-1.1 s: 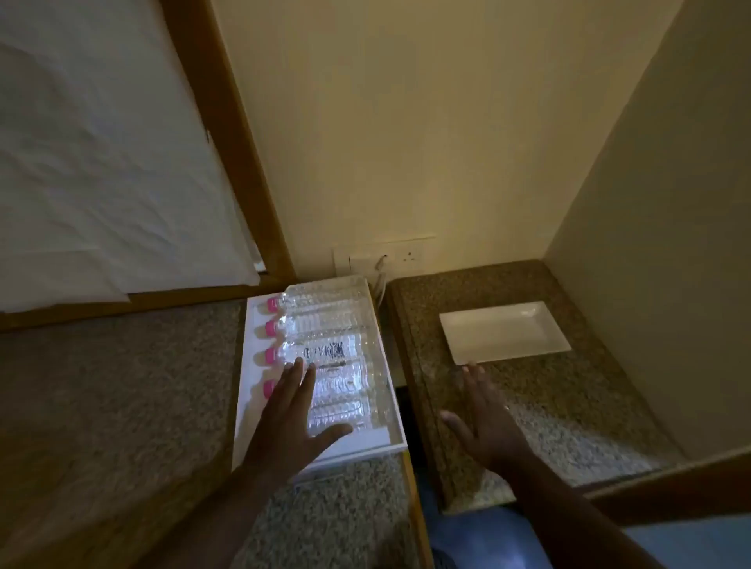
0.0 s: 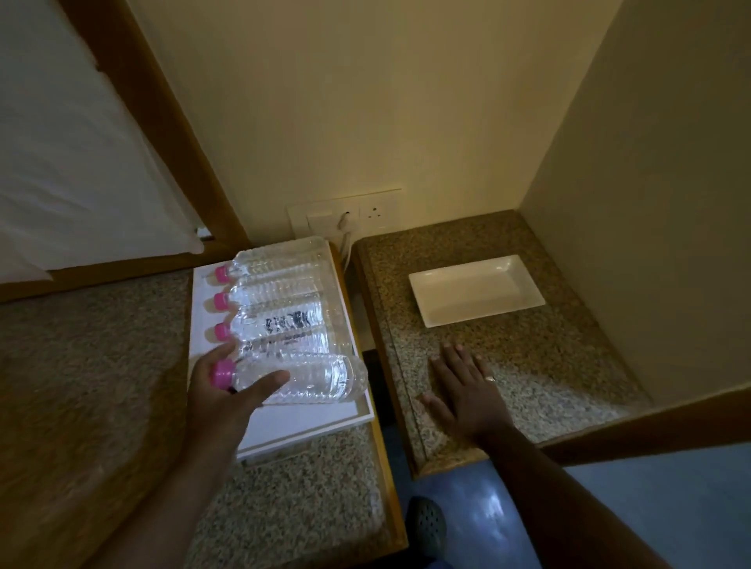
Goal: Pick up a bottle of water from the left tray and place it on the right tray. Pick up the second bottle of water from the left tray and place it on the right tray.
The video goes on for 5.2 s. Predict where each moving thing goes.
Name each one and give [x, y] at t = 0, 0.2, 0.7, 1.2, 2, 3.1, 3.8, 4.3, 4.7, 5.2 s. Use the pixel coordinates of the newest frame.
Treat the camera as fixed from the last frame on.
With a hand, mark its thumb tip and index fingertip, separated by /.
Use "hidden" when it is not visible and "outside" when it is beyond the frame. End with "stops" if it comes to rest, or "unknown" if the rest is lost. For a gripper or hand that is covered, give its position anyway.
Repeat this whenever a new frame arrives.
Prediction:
clear water bottle with pink cap: [293, 379] [293, 379] [436, 267] [520, 243] stops
clear water bottle with pink cap: [287, 346] [287, 346] [287, 346] hidden hidden [285, 356] [288, 332] [414, 258] [483, 255] [489, 256]
left hand: [286, 377]/[243, 338] [302, 387]/[244, 352] [458, 282]/[433, 241] [545, 248]/[511, 225] [545, 255]/[522, 227] [274, 388]/[245, 342] [305, 330]/[261, 305] [446, 265]/[412, 231] [507, 268]/[477, 235] [518, 273]/[485, 232]
right hand: [425, 393]/[435, 359] [427, 391]/[436, 359] [478, 381]/[486, 352] [507, 373]/[513, 335] [505, 373]/[513, 333] [401, 406]/[413, 369] [404, 403]/[414, 371] [433, 394]/[442, 362] [456, 388]/[463, 350] [457, 385]/[467, 347]

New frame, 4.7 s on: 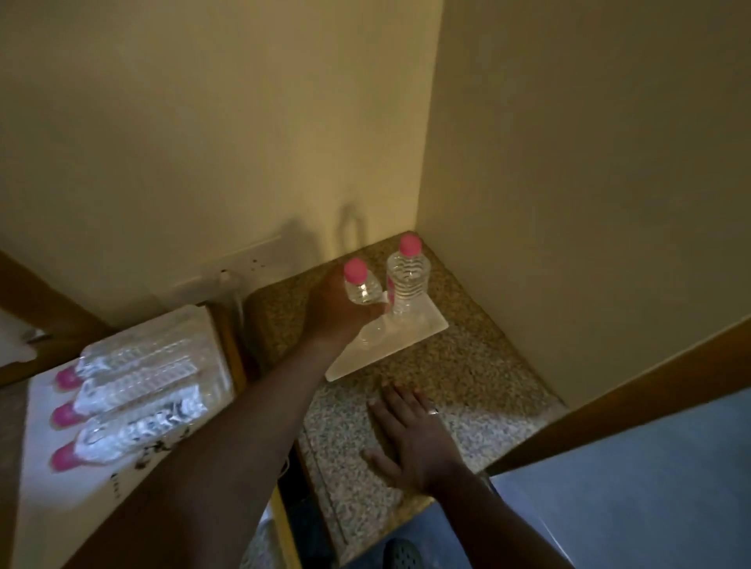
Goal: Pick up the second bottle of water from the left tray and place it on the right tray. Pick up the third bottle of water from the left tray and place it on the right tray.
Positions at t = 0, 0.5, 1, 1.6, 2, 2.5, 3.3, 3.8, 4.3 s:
clear water bottle with pink cap: [141, 426] [141, 426] [141, 426] [139, 422] [152, 440] [94, 462] [167, 363] [318, 314] [335, 321]
left hand: [390, 306]/[357, 274] [403, 309]/[365, 270] [291, 408]/[248, 343] [119, 450]/[132, 392] [143, 489]/[128, 432] [125, 454]/[78, 400] [196, 363]/[144, 309] [333, 330]/[310, 286] [351, 335]/[333, 291]
right hand: [365, 447]/[372, 398] [368, 442]/[376, 392] [345, 456]/[356, 403] [302, 471]/[327, 431] [300, 475]/[328, 434] [303, 471]/[328, 437] [321, 471]/[332, 432] [365, 440]/[369, 405] [363, 437]/[369, 393]

